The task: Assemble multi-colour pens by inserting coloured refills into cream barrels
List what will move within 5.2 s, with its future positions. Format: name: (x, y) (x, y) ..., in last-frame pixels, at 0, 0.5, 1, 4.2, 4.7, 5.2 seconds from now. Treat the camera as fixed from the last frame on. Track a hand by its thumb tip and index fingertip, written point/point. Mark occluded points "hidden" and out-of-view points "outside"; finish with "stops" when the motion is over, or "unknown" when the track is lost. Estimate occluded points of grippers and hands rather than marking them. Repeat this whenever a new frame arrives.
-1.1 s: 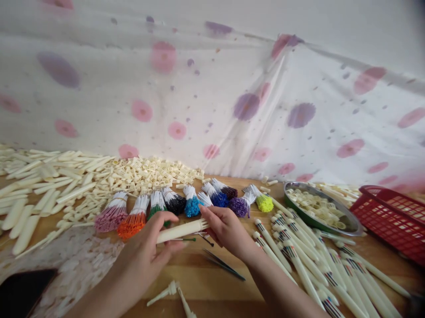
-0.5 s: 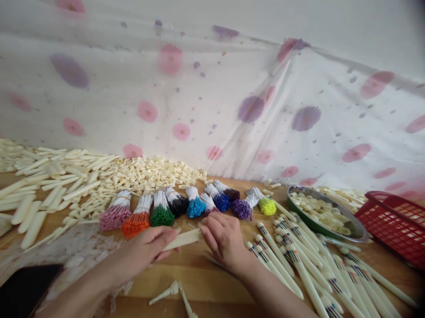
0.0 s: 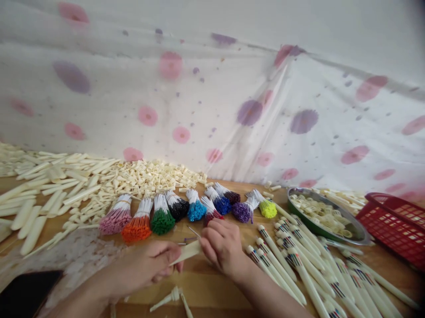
cream pen barrel: (187, 252) (187, 249) (190, 263) (94, 230) (120, 213) (168, 238)
single pink-tipped refill: hidden hidden hidden hidden (161, 208) (201, 237)
bundle of pink refills: (116, 216) (116, 216) (116, 216) (112, 212) (118, 203) (118, 203)
left hand: (183, 243)/(180, 264) (184, 243)/(179, 264) (188, 257)/(184, 283) (113, 196)/(109, 212) (131, 218)/(129, 212) (173, 241)/(169, 236)
right hand: (200, 232)/(202, 243) (195, 229)/(200, 244) (201, 241)/(199, 249) (109, 237)/(112, 238) (174, 202)/(178, 202) (234, 244)/(238, 237)

